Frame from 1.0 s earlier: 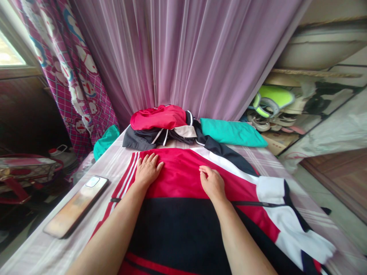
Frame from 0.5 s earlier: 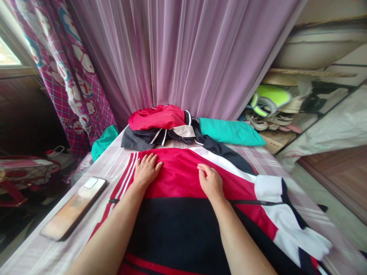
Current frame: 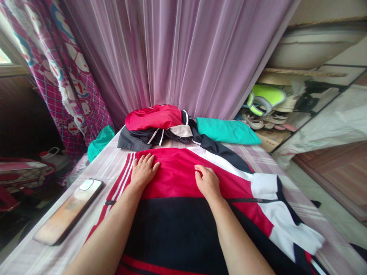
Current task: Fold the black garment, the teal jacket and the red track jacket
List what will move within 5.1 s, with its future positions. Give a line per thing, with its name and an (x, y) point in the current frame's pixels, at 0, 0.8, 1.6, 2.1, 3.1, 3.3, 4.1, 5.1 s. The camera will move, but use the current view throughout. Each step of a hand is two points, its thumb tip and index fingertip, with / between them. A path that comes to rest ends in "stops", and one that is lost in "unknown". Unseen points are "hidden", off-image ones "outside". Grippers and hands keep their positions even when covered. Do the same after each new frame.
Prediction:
right hand: (198, 172)/(193, 167) (197, 172)/(193, 167) (198, 172)/(193, 167) (199, 172)/(194, 166) (198, 172)/(193, 170) (199, 172)/(194, 170) (200, 173)/(197, 173) (203, 172)/(197, 171)

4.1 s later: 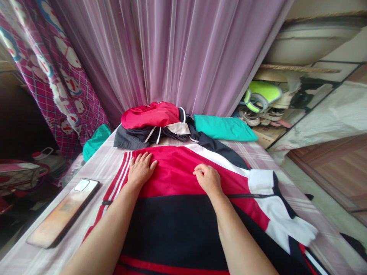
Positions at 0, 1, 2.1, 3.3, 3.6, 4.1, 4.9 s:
red, black and white track jacket: (190, 209) (190, 209) (188, 202) (196, 214) (198, 213) (198, 216) (198, 210)
left hand: (156, 161)/(152, 154) (156, 161)/(153, 154) (139, 156)/(138, 148) (138, 179)/(143, 171) (154, 190)/(156, 175) (164, 187)/(163, 170) (147, 195)/(146, 176)
right hand: (198, 171)/(195, 171) (201, 170)/(195, 168) (210, 141)/(209, 141) (225, 159)/(224, 157) (217, 156)/(213, 152) (195, 237)/(187, 232) (233, 180)/(229, 177)

